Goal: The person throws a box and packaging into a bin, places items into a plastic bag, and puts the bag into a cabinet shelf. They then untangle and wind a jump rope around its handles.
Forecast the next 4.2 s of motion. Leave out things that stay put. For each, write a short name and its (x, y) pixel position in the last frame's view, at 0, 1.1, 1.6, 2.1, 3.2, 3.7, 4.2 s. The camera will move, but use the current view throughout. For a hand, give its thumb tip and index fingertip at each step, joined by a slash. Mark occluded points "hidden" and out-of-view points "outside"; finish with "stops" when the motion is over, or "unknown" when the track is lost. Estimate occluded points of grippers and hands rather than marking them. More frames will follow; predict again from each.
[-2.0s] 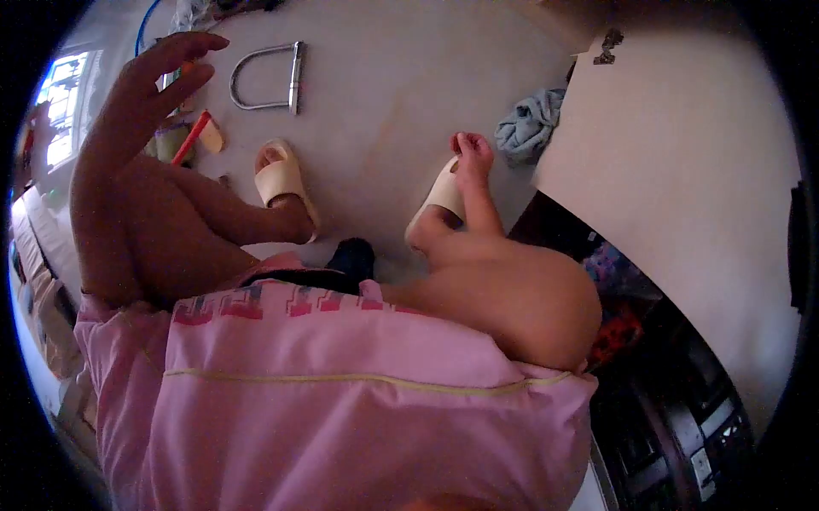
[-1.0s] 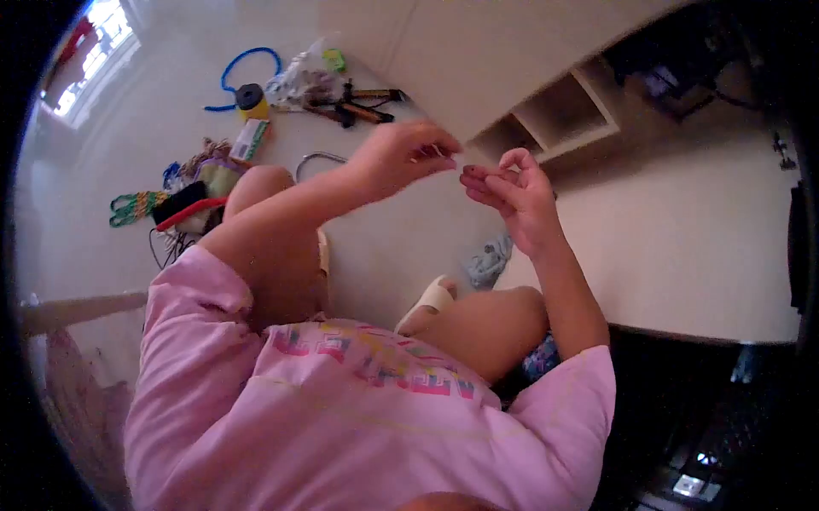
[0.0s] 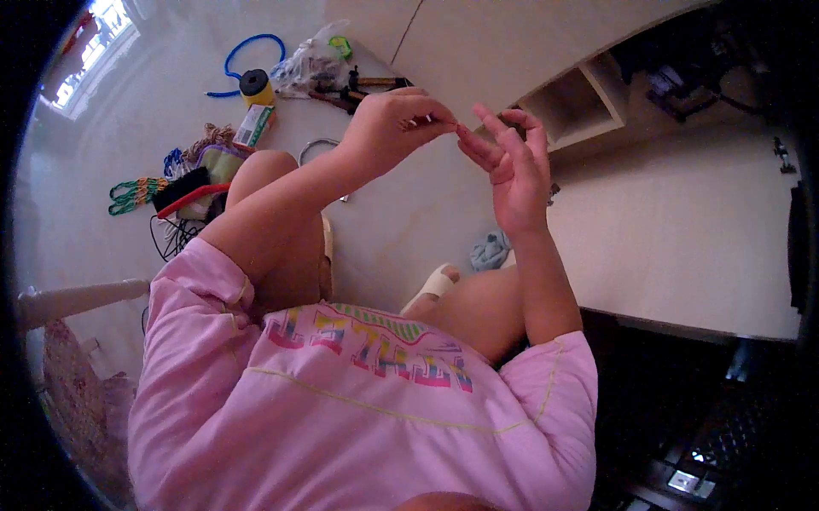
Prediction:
left hand: (445, 129)/(446, 122) (414, 128)/(412, 129) (399, 134)/(401, 133) (484, 138)/(474, 148) (579, 208)/(598, 143) (411, 3)/outside (267, 197)/(262, 197)
right hand: (517, 127)/(509, 114) (449, 131)/(448, 116) (412, 125)/(412, 119) (503, 122)/(506, 127) (522, 185)/(480, 148) (667, 366)/(670, 339) (463, 261)/(463, 255)

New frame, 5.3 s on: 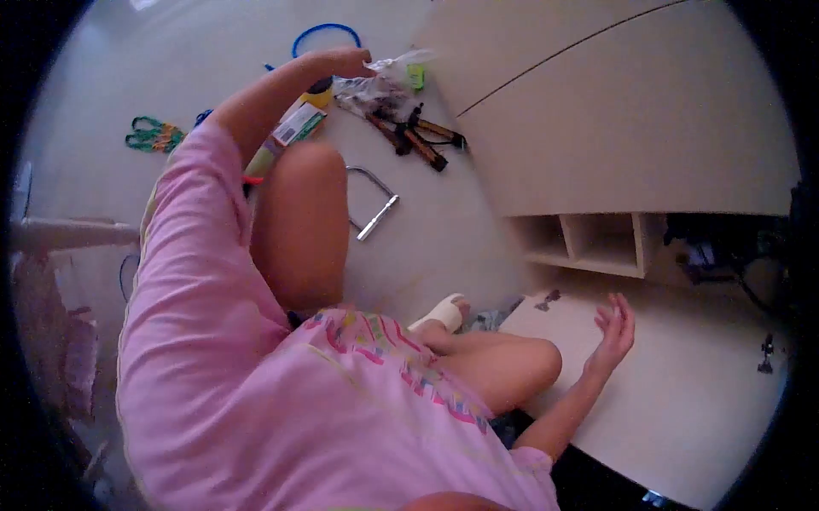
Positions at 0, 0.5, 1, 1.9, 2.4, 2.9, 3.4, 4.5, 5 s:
clear plastic bag with items: (380, 89) (377, 98) (411, 201) (350, 213) (345, 199) (384, 208) (326, 154) (466, 209) (468, 198)
green and yellow oval container: (416, 75) (416, 75) (416, 75) (404, 60) (398, 65) (436, 174) (480, 241) (577, 267) (544, 268)
left hand: (370, 75)/(364, 64) (391, 84)/(386, 67) (403, 162)/(408, 155) (395, 188)/(407, 180) (383, 174)/(395, 165) (408, 173)/(411, 166) (409, 151)/(410, 139) (548, 243)/(553, 224) (561, 235)/(561, 227)
right hand: (618, 309)/(620, 296) (522, 234)/(521, 224) (420, 91)/(432, 78) (398, 78)/(408, 55) (392, 72)/(401, 57) (435, 169)/(451, 167) (504, 248)/(482, 227) (591, 282)/(589, 260) (546, 295)/(564, 255)

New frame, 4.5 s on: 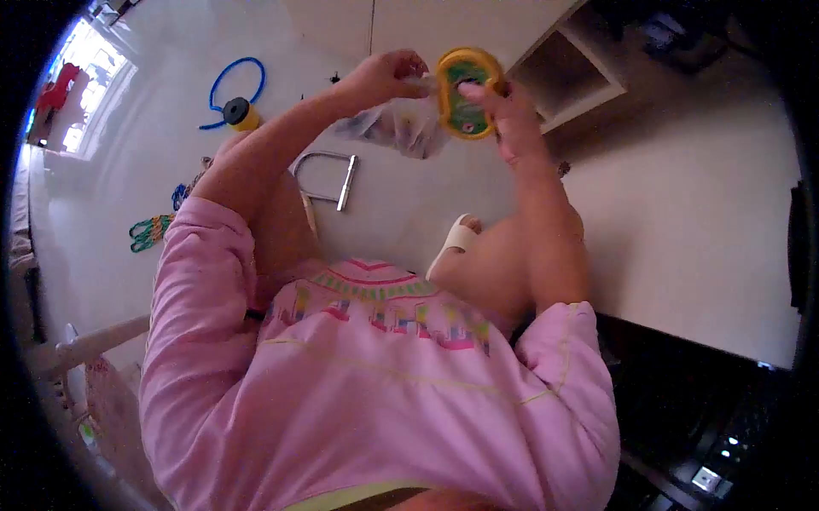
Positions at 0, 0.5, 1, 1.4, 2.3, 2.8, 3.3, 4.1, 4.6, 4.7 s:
clear plastic bag with items: (399, 128) (387, 114) (389, 125) (412, 138) (417, 133) (415, 153) (400, 160) (403, 172) (398, 144) (389, 135)
green and yellow oval container: (468, 93) (441, 116) (460, 113) (500, 114) (498, 146) (469, 194) (448, 186) (398, 191) (370, 137) (370, 125)
left hand: (421, 92)/(422, 75) (423, 76)/(425, 71) (414, 86)/(416, 65) (405, 60)/(404, 53) (344, 22)/(362, 24) (393, 71)/(393, 71) (412, 131)/(432, 113) (443, 130)/(471, 136) (353, 30)/(383, 50) (353, 31)/(370, 40)
right hand: (467, 88)/(467, 76) (441, 134)/(442, 91) (457, 120)/(458, 92) (502, 117)/(499, 89) (491, 150)/(500, 130) (482, 209)/(481, 186) (455, 201)/(447, 177) (377, 191)/(384, 151) (498, 179)/(508, 171) (501, 160)/(506, 156)

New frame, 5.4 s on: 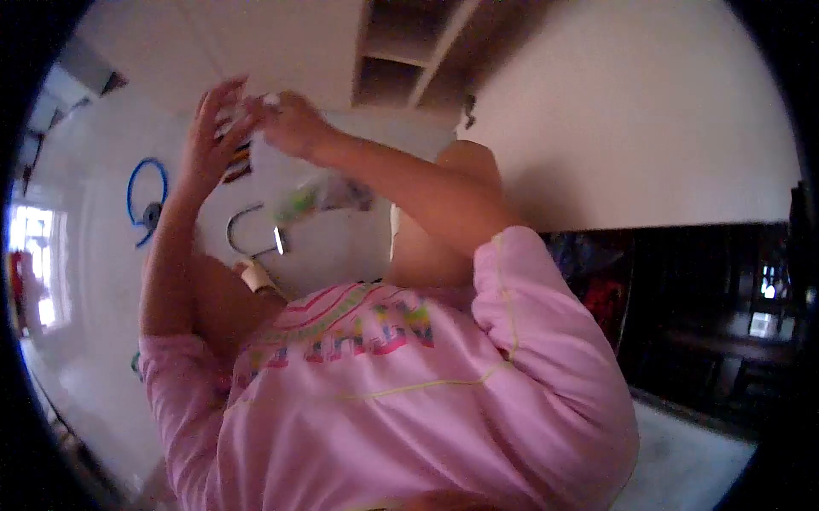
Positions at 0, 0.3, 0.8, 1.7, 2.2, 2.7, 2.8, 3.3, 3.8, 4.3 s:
clear plastic bag with items: (320, 189) (303, 209) (248, 197) (268, 182) (241, 141) (237, 156) (229, 161) (278, 185) (246, 157) (282, 168)
green and yellow oval container: (298, 202) (275, 217) (257, 200) (280, 212) (216, 161) (219, 185) (217, 182) (285, 209) (238, 172) (255, 188)
left hand: (244, 108)/(243, 88) (224, 127)/(217, 100) (190, 164)/(192, 152) (190, 130)/(184, 130) (160, 95)/(166, 97) (131, 113)/(141, 114) (186, 109)/(198, 90) (244, 65)/(263, 83) (209, 128)/(185, 88) (259, 144)/(254, 136)
right hand: (252, 112)/(257, 121) (206, 123)/(208, 137) (200, 148)/(193, 137) (241, 118)/(239, 117) (301, 22)/(303, 48) (352, 16)/(349, 37) (320, 24)/(310, 46) (310, 158)/(278, 119) (288, 133)/(290, 125) (285, 140)/(292, 136)

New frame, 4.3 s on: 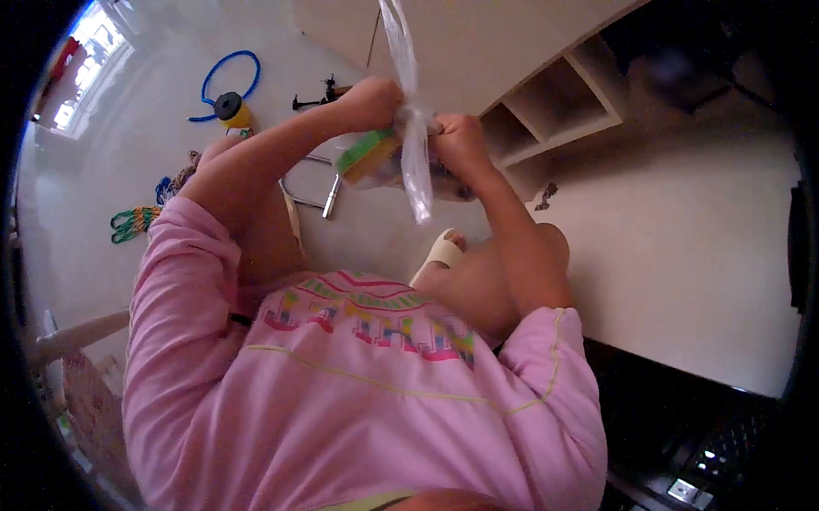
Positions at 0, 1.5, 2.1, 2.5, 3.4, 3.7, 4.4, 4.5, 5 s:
clear plastic bag with items: (403, 153) (398, 122) (388, 130) (409, 168) (410, 138) (415, 135) (395, 165) (409, 166) (429, 173)
green and yellow oval container: (367, 153) (364, 130) (354, 113) (387, 173) (393, 152) (381, 145) (395, 185) (413, 185) (428, 184)
left hand: (394, 118)/(392, 108) (427, 59)/(432, 66) (398, 29)/(401, 46) (420, 107)/(428, 97) (386, 30)/(379, 31) (445, 99)/(441, 89) (416, 108)/(418, 101) (419, 90)/(422, 92) (433, 111)/(425, 109)
right hand: (427, 134)/(432, 135) (421, 102)/(426, 99) (461, 81)/(440, 115) (391, 132)/(397, 108) (464, 72)/(452, 78) (468, 79)/(456, 81) (433, 102)/(439, 91) (434, 108)/(438, 96) (449, 121)/(449, 112)

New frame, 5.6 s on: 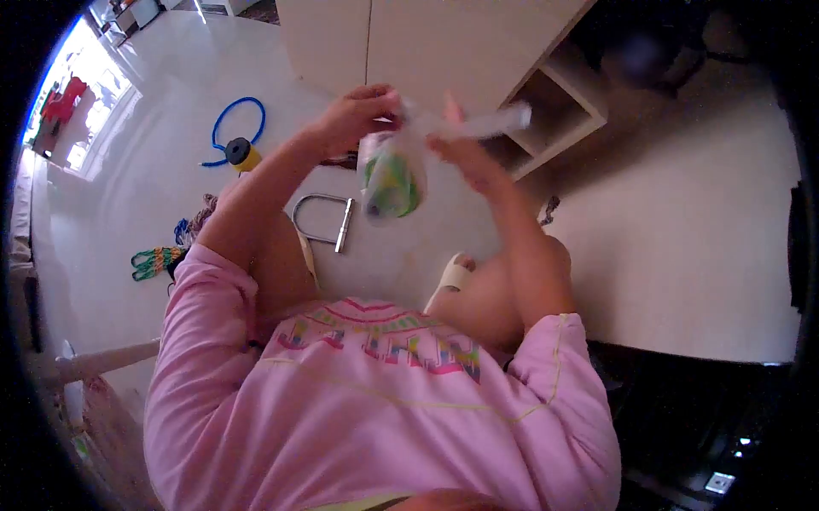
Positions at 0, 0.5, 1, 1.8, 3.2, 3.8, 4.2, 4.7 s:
clear plastic bag with items: (393, 172) (420, 114) (432, 111) (422, 113) (431, 117) (596, 151) (542, 166) (483, 136)
green and yellow oval container: (394, 183) (431, 148) (422, 173) (412, 179) (415, 138) (567, 160) (527, 222) (487, 197)
left hand: (398, 93)/(403, 109) (373, 81)/(359, 73) (418, 135)/(410, 90) (411, 140)/(402, 97) (392, 97)/(412, 87) (523, 121)/(571, 140) (542, 138)/(548, 142) (446, 126)/(468, 133)
right hand: (420, 138)/(431, 111) (461, 102)/(445, 98) (430, 117)/(430, 99) (423, 134)/(431, 115) (479, 134)/(470, 112) (649, 159)/(657, 142) (566, 135)/(577, 109) (523, 148)/(528, 134)

